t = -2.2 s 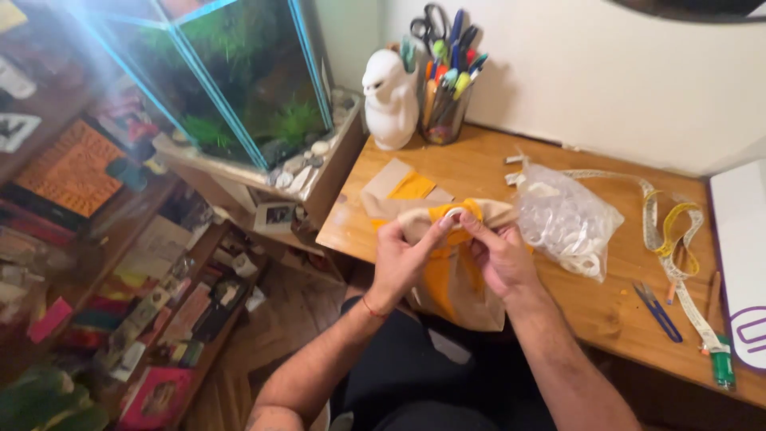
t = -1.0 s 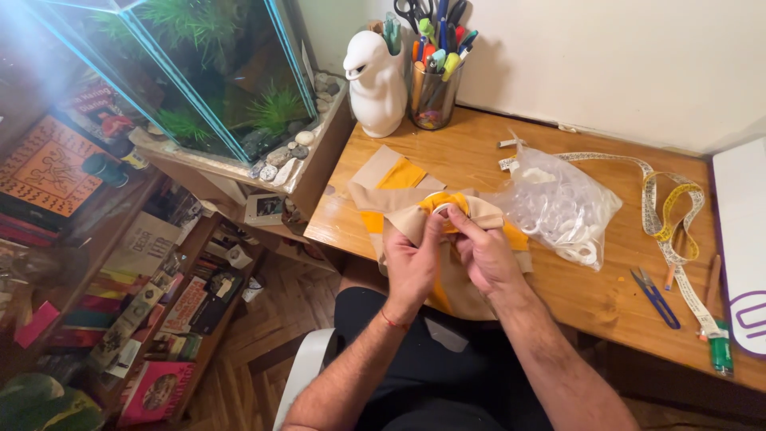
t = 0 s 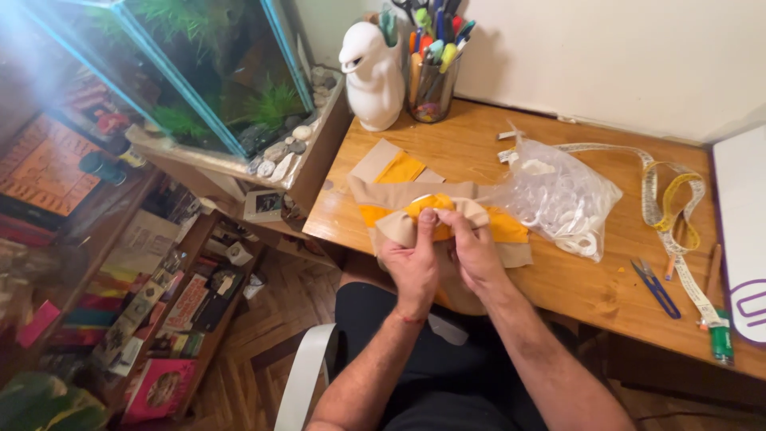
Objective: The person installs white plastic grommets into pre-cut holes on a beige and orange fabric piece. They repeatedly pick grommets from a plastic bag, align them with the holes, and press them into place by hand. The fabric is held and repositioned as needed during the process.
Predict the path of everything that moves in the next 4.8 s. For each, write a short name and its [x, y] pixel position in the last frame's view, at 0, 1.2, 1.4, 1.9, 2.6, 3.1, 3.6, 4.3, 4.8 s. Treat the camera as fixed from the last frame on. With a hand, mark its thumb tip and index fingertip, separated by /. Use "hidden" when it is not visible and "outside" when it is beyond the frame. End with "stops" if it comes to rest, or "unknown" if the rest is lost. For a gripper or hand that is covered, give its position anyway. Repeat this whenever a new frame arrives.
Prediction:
white plastic grommet: [437, 215] [431, 220] [427, 212] [427, 215] [426, 213] [424, 216] [422, 222] [421, 216] [430, 224]
left hand: [434, 208]/[434, 214] [419, 207]/[413, 204] [421, 202]/[420, 227] [421, 223]/[412, 244] [425, 219]/[414, 239] [421, 222]/[412, 240] [417, 227]/[410, 244] [412, 203]/[421, 212] [418, 209]/[419, 212]
right hand: [439, 210]/[435, 210] [450, 222]/[444, 217] [438, 203]/[429, 209] [431, 202]/[425, 216] [433, 203]/[425, 217] [429, 207]/[423, 218] [424, 211]/[422, 217] [417, 208]/[419, 215] [436, 207]/[431, 223]

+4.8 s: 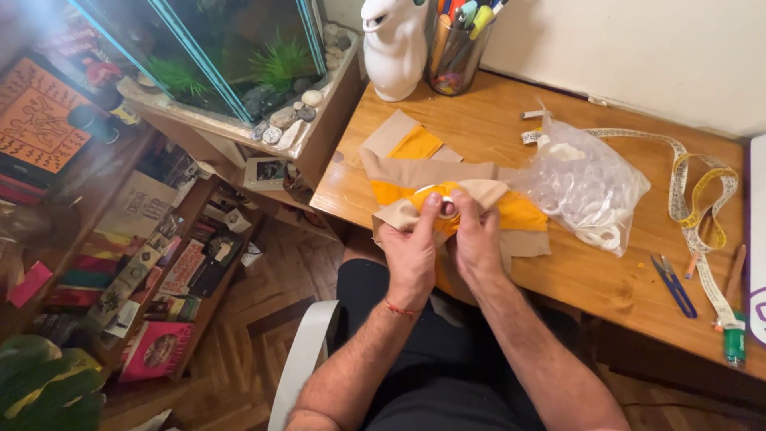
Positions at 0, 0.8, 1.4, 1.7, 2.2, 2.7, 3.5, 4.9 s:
beige and orange fabric piece: [450, 206] [454, 215] [454, 215] [451, 209] [450, 209] [442, 219] [445, 223] [447, 224]
white plastic grommet: [448, 207] [451, 200] [451, 206] [451, 205] [451, 214] [450, 211] [456, 223] [448, 195]
left hand: [437, 192]/[437, 195] [437, 183]/[437, 199] [452, 193]/[452, 197] [448, 195]/[438, 188] [442, 205]/[434, 200] [452, 194]/[440, 202] [456, 207]/[439, 229] [455, 179]/[448, 195]
right hand: [454, 190]/[447, 206] [455, 188]/[449, 199] [455, 201]/[450, 201] [456, 203]/[449, 201] [455, 214]/[456, 202] [466, 215]/[464, 198] [461, 231]/[461, 224] [455, 210]/[485, 172]

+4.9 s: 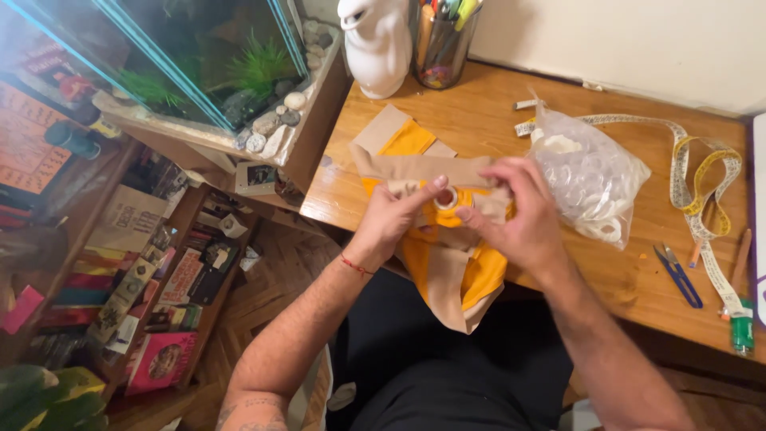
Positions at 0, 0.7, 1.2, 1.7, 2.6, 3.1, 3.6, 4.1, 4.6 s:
white plastic grommet: [445, 198] [458, 193] [459, 195] [459, 199] [456, 219] [445, 190] [441, 176] [414, 176] [415, 179]
left hand: [451, 180]/[445, 197] [447, 205]/[439, 218] [470, 203]/[457, 219] [472, 208]/[456, 227] [456, 213]/[447, 222] [464, 258]/[424, 194] [445, 154]/[420, 179] [413, 151]/[410, 130] [392, 156]/[373, 136]
right hand: [454, 212]/[482, 171] [461, 191]/[466, 198] [461, 189]/[461, 199] [462, 191]/[461, 212] [462, 207]/[461, 227] [487, 180]/[454, 192] [476, 202]/[474, 167] [414, 267]/[421, 228] [438, 289]/[435, 259]

